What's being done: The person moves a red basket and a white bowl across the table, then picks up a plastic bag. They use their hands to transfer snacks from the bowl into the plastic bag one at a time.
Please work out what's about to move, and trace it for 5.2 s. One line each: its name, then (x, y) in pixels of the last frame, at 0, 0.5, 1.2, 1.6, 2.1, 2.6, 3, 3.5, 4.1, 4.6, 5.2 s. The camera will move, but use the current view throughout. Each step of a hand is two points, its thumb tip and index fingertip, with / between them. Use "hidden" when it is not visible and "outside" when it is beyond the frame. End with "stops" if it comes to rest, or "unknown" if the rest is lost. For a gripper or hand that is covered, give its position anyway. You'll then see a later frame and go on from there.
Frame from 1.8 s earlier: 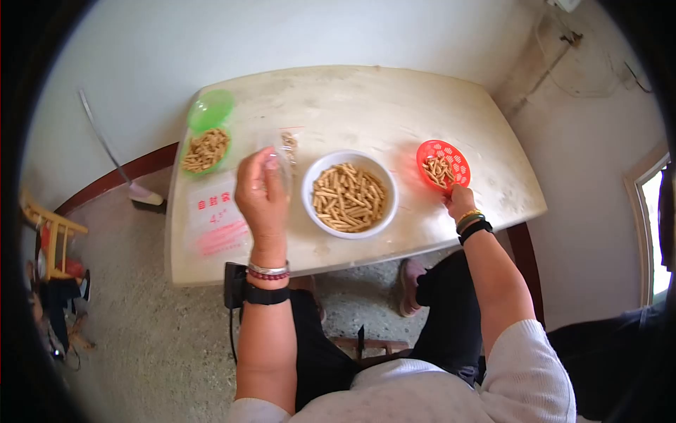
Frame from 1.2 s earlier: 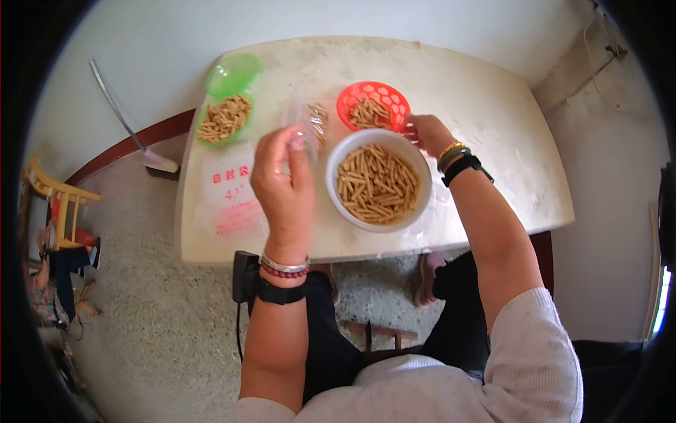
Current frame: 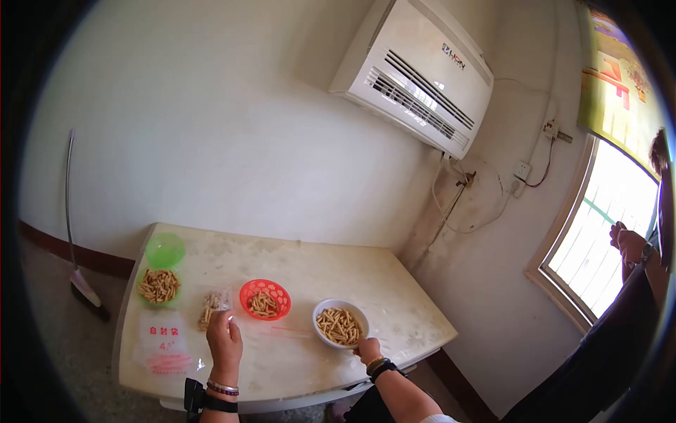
clear zip bag with a few snack sticks: (222, 309) (236, 311) (235, 312) (234, 311) (231, 311) (235, 311) (233, 309) (218, 318) (204, 327) (142, 328) (170, 322)
empty clear zip bag: (287, 349) (287, 349) (276, 349) (268, 344) (285, 364) (276, 361) (266, 356) (189, 333) (167, 353) (174, 348) (174, 334)
left hand: (231, 322)/(231, 314) (242, 318)/(243, 309) (241, 317)/(244, 308) (240, 317)/(243, 308) (235, 317)/(237, 308) (243, 319)/(244, 311) (241, 319)/(243, 310) (265, 330)/(260, 310) (193, 311)/(194, 299) (134, 318)/(134, 309) (151, 312)/(151, 305)
right hand: (352, 341)/(355, 343) (336, 350)/(351, 344) (288, 350)/(308, 337) (274, 347)/(288, 333) (309, 364)/(308, 340) (285, 355)/(306, 333) (264, 350)/(280, 336) (211, 329)/(214, 307) (198, 340)/(200, 318) (185, 382)/(177, 360) (179, 360)/(174, 338)

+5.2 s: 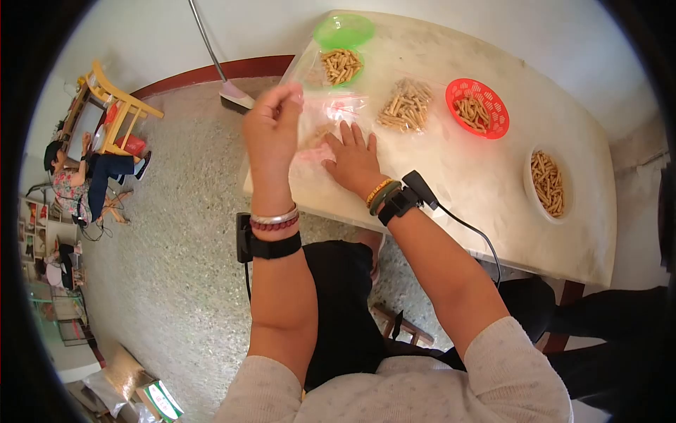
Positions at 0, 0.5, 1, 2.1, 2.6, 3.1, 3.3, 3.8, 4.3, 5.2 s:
white bowl of snack sticks: (549, 183) (549, 183) (549, 183) (475, 189) (432, 166) stops
clear zip bag with a few snack sticks: (320, 111) (322, 139) (328, 124) (322, 106) (321, 104) (314, 113) (319, 117) (324, 144) (339, 120) (338, 132)
small wooden stool: (402, 328) (402, 328) (402, 328) (402, 328) (402, 328) (402, 328) (402, 328) (393, 321) (366, 301) (330, 296)
left hand: (291, 97)/(293, 89) (298, 112)/(300, 103) (312, 109)/(315, 99) (318, 115)/(312, 94) (317, 119)/(311, 95) (310, 119)/(306, 99) (318, 121)/(314, 101) (311, 151)/(311, 134) (313, 133)/(317, 123) (333, 122)/(339, 120)
right hand: (326, 163)/(330, 134) (424, 161)/(427, 145) (467, 146)/(474, 128) (481, 225)/(476, 219) (435, 226)/(427, 224) (445, 295)/(442, 290) (389, 336)/(391, 322) (387, 360)/(377, 343) (319, 326)/(319, 317) (322, 251)/(332, 230)

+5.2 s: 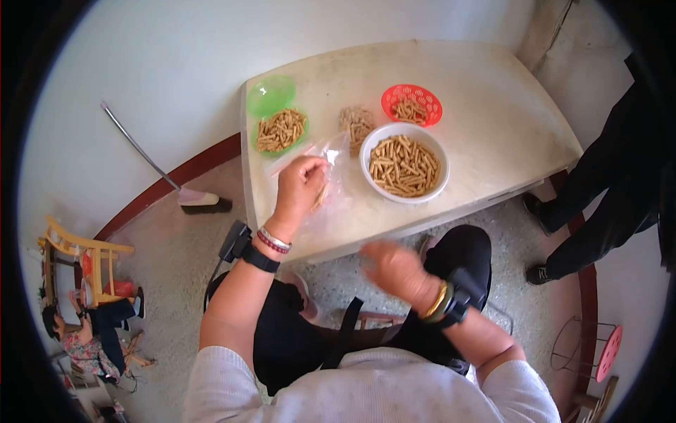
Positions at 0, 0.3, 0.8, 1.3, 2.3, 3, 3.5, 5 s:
clear zip bag with a few snack sticks: (328, 174) (326, 169) (318, 164) (325, 160) (315, 179) (329, 180) stops
tan snack stick: hidden hidden hidden hidden hidden hidden (367, 154) (335, 160)
left hand: (320, 169)/(324, 165) (320, 171)/(323, 166) (313, 158)/(315, 153) (318, 161)/(324, 154) (300, 167)/(299, 166) (326, 164)/(322, 167) (318, 162)/(314, 168) (327, 163)/(325, 169)
right hand: (367, 270)/(365, 250) (396, 199)/(395, 188) (361, 202)/(366, 196) (377, 153)/(377, 150) (332, 163)/(338, 167) (355, 176)/(356, 170) (367, 148)/(363, 153) (348, 162)/(336, 150)

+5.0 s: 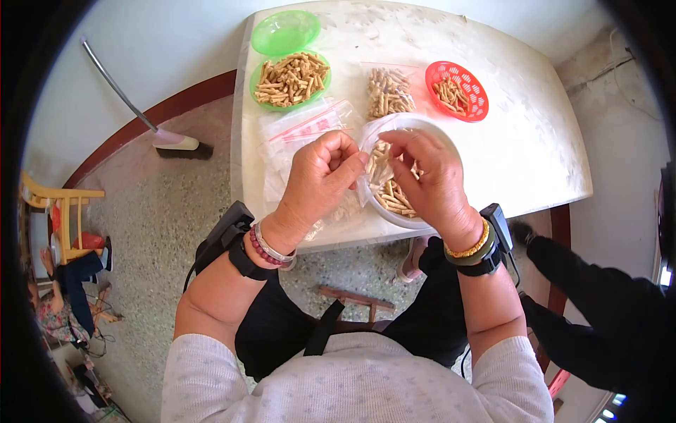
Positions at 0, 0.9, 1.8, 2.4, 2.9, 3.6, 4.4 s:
clear zip bag with a few snack sticks: (364, 174) (339, 148) (352, 137) (355, 133) (370, 141) (363, 156) (363, 144)
tan snack stick: hidden hidden hidden (407, 137) (393, 149) (362, 151) hidden
left hand: (365, 155)/(359, 162) (343, 131)/(335, 134) (351, 138)/(353, 123) (351, 148)/(359, 126) (369, 171)/(378, 137) (349, 149)/(361, 137) (349, 160)/(366, 141)
right hand: (395, 161)/(384, 142) (350, 131)/(368, 142) (401, 157)/(402, 155) (411, 138)/(397, 141) (392, 153)/(389, 141) (389, 147)/(375, 135) (411, 153)/(406, 148)

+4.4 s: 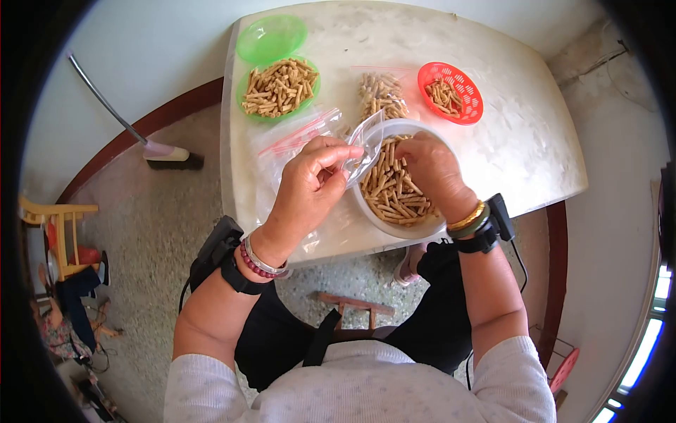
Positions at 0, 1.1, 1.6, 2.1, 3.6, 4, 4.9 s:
clear zip bag with a few snack sticks: (357, 157) (352, 155) (350, 157) (352, 152) (350, 155) (345, 149) (347, 156)
tan snack stick: hidden hidden hidden hidden hidden (392, 162) (370, 140)
left hand: (343, 174)/(360, 153) (333, 169)/(352, 150) (332, 168)/(351, 149) (334, 170)/(350, 149) (333, 169)/(350, 149) (332, 165)/(347, 145) (336, 159)/(340, 139)
right hand: (406, 161)/(400, 156) (425, 170)/(420, 166) (409, 170)/(401, 160) (378, 187)/(377, 184) (409, 149)/(413, 145) (394, 161)/(391, 158) (364, 154)/(374, 140)

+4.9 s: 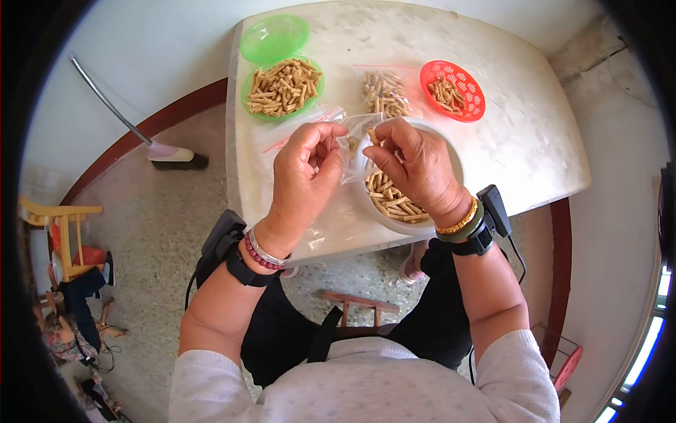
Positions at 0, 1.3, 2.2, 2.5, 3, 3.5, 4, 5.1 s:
clear zip bag with a few snack sticks: (352, 153) (350, 141) (367, 149) (369, 146) (360, 143) (354, 126) (364, 114) (370, 126)
tan snack stick: hidden (417, 176) (413, 139) (403, 146) (358, 138) (360, 113) hidden hidden
left hand: (341, 156)/(344, 137) (352, 158)/(355, 123) (353, 165)/(358, 153) (359, 172)/(371, 154) (353, 150)/(358, 126) (327, 125)/(335, 93) (353, 133)/(364, 97) (356, 153)/(370, 145)
right hand: (369, 151)/(378, 137) (427, 172)/(422, 168) (418, 146)/(408, 148) (410, 148)/(404, 143) (374, 142)/(381, 135) (379, 124)/(379, 106) (379, 119)/(382, 113) (403, 154)/(397, 153)

